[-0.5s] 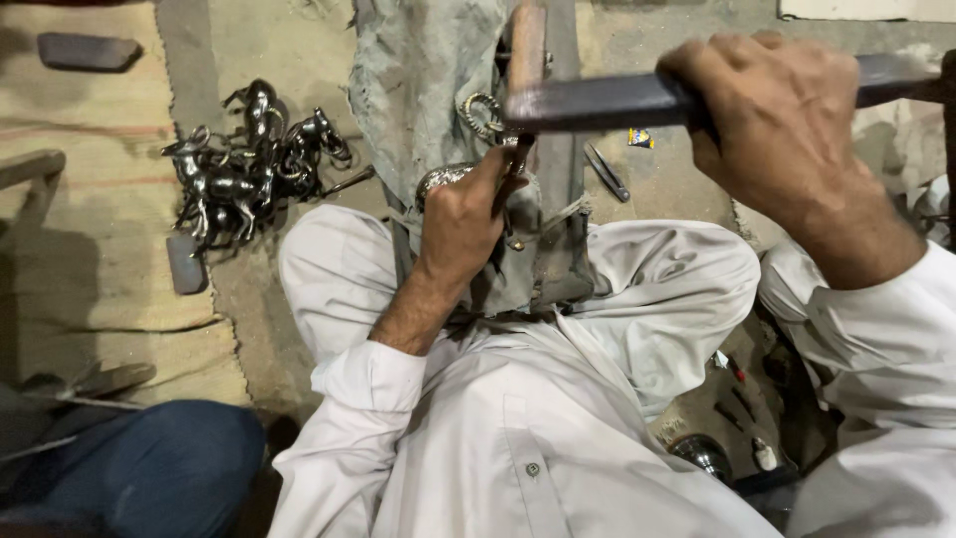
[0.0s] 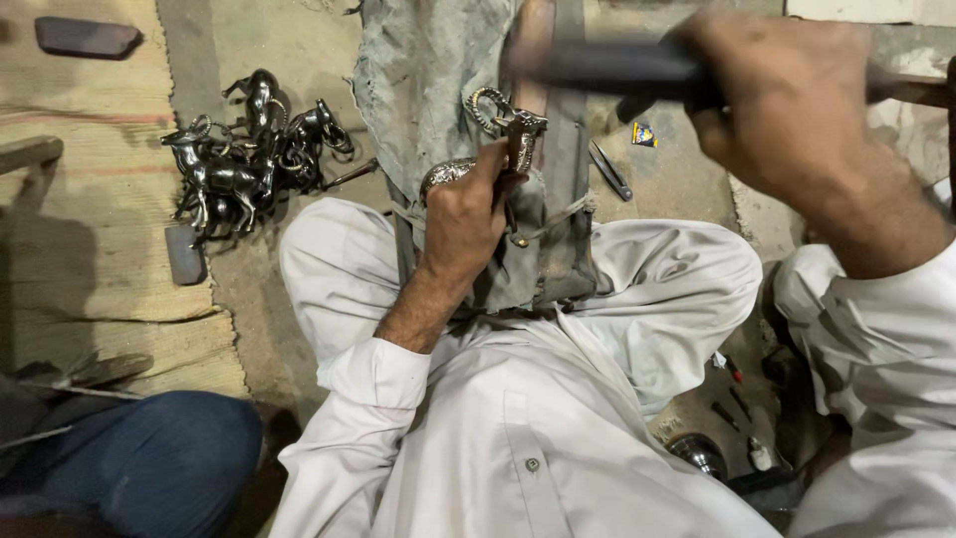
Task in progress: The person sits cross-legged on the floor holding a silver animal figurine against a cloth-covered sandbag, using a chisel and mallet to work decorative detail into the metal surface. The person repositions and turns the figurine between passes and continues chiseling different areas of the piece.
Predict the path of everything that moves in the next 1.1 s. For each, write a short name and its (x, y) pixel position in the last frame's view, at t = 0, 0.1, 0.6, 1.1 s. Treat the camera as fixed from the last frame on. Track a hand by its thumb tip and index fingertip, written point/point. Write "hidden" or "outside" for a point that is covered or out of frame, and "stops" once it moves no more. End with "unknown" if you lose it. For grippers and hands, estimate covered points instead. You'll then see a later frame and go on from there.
long dark metal bar mallet: (717, 75) (716, 84) (718, 80) (719, 98)
right hand: (695, 96)/(689, 59) (686, 93)/(674, 58) (690, 85)/(683, 62) (697, 98)/(680, 80)

